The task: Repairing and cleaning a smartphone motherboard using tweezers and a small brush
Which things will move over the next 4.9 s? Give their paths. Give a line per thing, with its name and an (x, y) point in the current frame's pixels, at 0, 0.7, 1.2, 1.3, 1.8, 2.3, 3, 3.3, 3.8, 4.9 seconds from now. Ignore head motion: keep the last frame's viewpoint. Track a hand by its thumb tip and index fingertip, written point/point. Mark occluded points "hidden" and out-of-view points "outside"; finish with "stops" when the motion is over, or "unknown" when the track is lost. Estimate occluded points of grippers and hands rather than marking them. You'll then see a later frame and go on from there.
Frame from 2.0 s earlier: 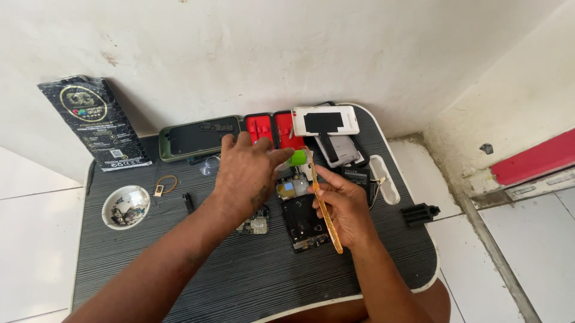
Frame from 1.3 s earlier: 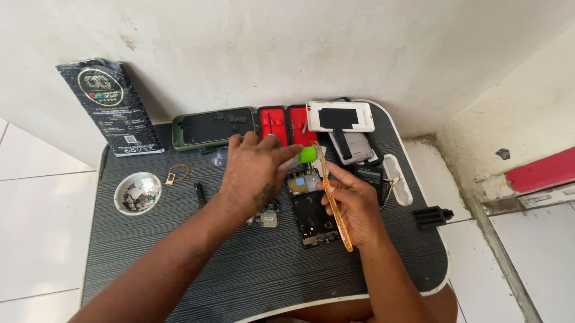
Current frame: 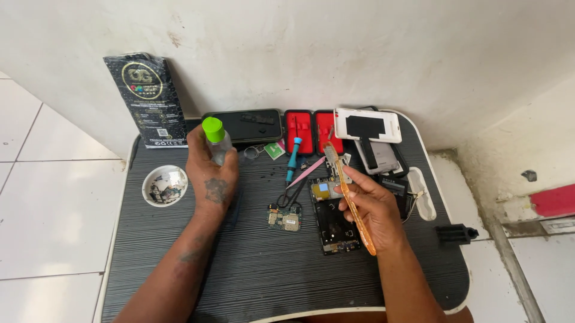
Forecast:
clear bottle with green cap: (219, 144) (262, 154) (218, 150) stops
orange toothbrush: (350, 200) (339, 210) (355, 184) (362, 184) (359, 190) (359, 188) (360, 187) (352, 188) (363, 179) (342, 175)
opened black smartphone chassis: (334, 216) (334, 216) (334, 216) (334, 216) (334, 216) (340, 218) (342, 218) (340, 219) (331, 201) (307, 191)
left hand: (230, 150)/(207, 126) (272, 165)/(254, 137) (299, 217)/(298, 194) (330, 245)/(332, 221) (332, 247)/(335, 230) (333, 243)/(342, 231) (328, 238)/(338, 201) (330, 237)/(336, 196) (330, 196)/(310, 158) (302, 180)/(297, 156)
right hand: (350, 196)/(347, 169) (334, 208)/(333, 178) (353, 178)/(351, 158) (358, 180)/(354, 163) (351, 191)/(351, 170) (352, 188)/(353, 168) (355, 188)/(356, 168) (349, 188)/(345, 171) (362, 179)/(366, 157) (341, 181)/(338, 170)

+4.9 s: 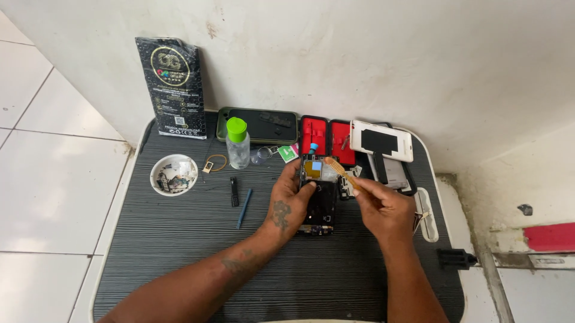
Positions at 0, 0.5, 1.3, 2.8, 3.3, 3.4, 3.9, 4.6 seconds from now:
left hand: (315, 183)/(313, 160) (314, 180)/(313, 157) (316, 181)/(313, 152) (319, 185)/(314, 155) (321, 187)/(318, 156) (320, 188)/(317, 157) (319, 197)/(317, 153) (319, 198)/(318, 154)
right hand: (354, 189)/(354, 179) (354, 193)/(350, 184) (358, 198)/(352, 190) (360, 193)/(357, 182) (350, 194)/(346, 185) (352, 195)/(348, 185) (354, 194)/(352, 187) (357, 193)/(354, 187)

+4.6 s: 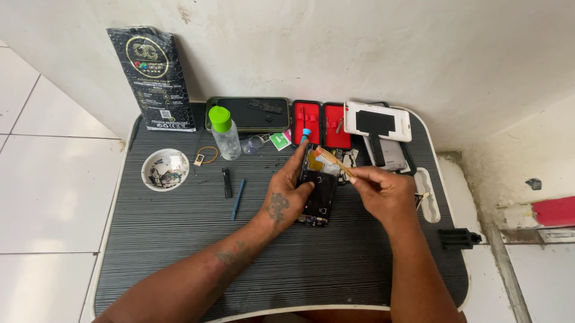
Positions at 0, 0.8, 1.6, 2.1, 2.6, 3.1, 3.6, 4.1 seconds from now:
orange toothbrush: (352, 175) (347, 184) (345, 186) (346, 188) (345, 186) (355, 173) (354, 181) (346, 182)
right hand: (352, 179)/(348, 173) (353, 190)/(348, 179) (351, 192)/(345, 185) (354, 193)/(347, 186) (350, 190)/(345, 184) (358, 178)/(354, 168) (357, 185)/(353, 176) (352, 186)/(346, 178)

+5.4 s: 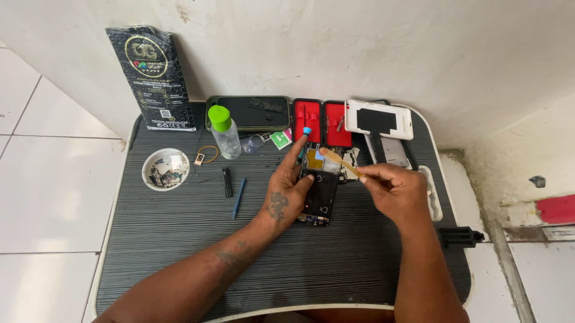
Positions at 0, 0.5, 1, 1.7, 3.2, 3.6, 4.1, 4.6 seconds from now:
orange toothbrush: (358, 174) (351, 178) (355, 168) (361, 165) (340, 195) (338, 202) (337, 205) (351, 200)
opened black smartphone chassis: (319, 186) (322, 187) (322, 187) (319, 183) (312, 173) stops
left hand: (313, 179)/(307, 135) (315, 181)/(312, 137) (317, 182)/(317, 141) (315, 176)/(309, 135) (295, 167)/(286, 134) (297, 165)/(289, 131) stops
right hand: (362, 177)/(357, 169) (353, 180)/(349, 174) (357, 172)/(354, 164) (365, 171)/(361, 161) (345, 200)/(338, 192) (344, 205)/(338, 197) (342, 209)/(336, 203) (359, 204)/(350, 199)

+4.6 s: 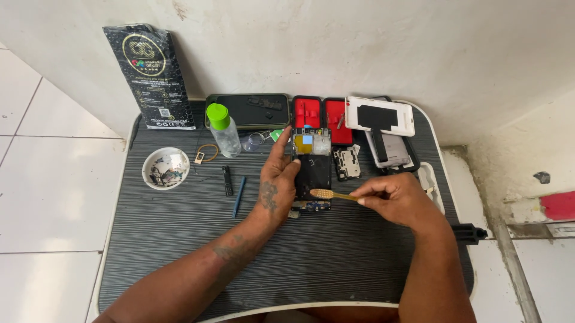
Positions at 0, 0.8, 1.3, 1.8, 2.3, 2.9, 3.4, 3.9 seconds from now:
orange toothbrush: (352, 198) (351, 192) (355, 185) (359, 173) (381, 169) (362, 176) (398, 164) (386, 165)
opened black smartphone chassis: (312, 170) (314, 175) (312, 172) (315, 174) (313, 157) (315, 154) (336, 168) (343, 206)
left hand: (298, 161)/(290, 124) (300, 163)/(294, 128) (297, 167)/(289, 135) (301, 162)/(297, 130) (301, 163)/(284, 138) (300, 164)/(280, 146) (291, 153)/(306, 145) (348, 208)/(351, 189)
right hand: (360, 202)/(351, 197) (356, 196)/(349, 188) (361, 190)/(355, 182) (364, 178)/(359, 169) (353, 181)/(362, 143) (340, 187)/(351, 144) (374, 167)/(396, 133) (363, 179)/(371, 135)

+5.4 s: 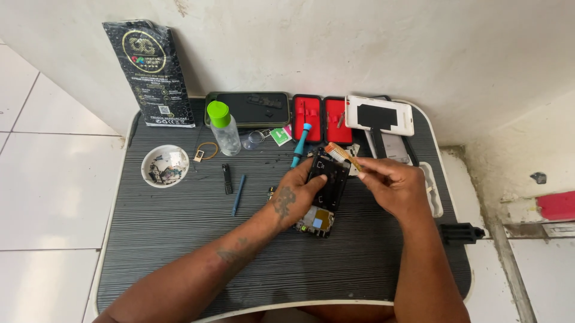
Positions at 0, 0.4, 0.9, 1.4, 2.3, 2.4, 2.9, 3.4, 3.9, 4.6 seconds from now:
right hand: (360, 175)/(356, 159) (356, 177)/(352, 162) (361, 181)/(357, 166) (361, 182)/(358, 167) (366, 179)/(361, 165) (363, 180)/(359, 167) (362, 183)/(358, 169) (364, 180)/(362, 167) (361, 181)/(358, 169) (364, 183)/(359, 173)

